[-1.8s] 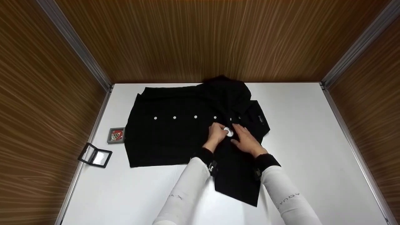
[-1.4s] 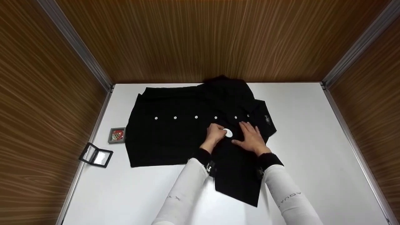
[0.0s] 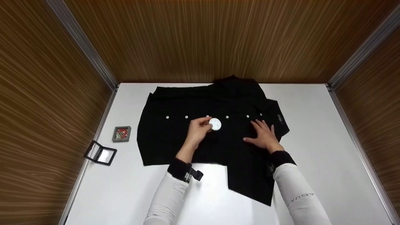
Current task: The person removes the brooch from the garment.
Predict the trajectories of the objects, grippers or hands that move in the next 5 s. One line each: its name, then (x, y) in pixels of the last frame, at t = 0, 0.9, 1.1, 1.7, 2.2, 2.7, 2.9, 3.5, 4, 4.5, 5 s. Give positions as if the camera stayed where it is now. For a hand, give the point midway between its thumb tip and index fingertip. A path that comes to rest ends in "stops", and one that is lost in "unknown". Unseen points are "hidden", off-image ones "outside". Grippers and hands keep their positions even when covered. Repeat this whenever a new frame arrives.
round green and white brooch: (215, 124) (216, 126) (217, 126) (221, 127) (222, 127) (222, 129) (222, 129) (223, 129) (220, 131) (220, 130) (217, 130)
left hand: (215, 120) (216, 122) (218, 123) (220, 124) (220, 124) (221, 125) (221, 126) (221, 125) (219, 124) (220, 128) (217, 128)
right hand: (250, 128) (224, 126) (225, 125) (227, 125) (228, 125) (228, 126) stops

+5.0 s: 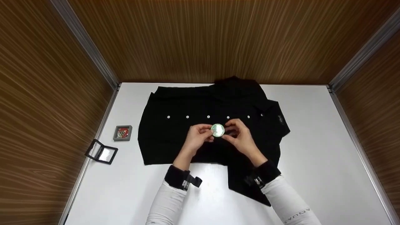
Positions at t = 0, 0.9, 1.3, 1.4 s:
round green and white brooch: (217, 130) (179, 132) (157, 136) (152, 138)
left hand: (217, 128) (178, 131) (157, 136) (151, 137)
right hand: (228, 129) (243, 134) (248, 138) (248, 139)

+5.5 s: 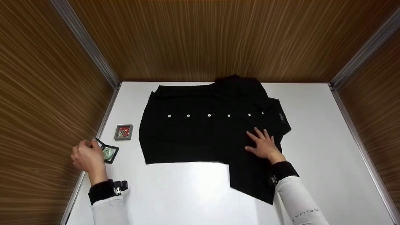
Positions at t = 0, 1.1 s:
left hand: (95, 139) (117, 144)

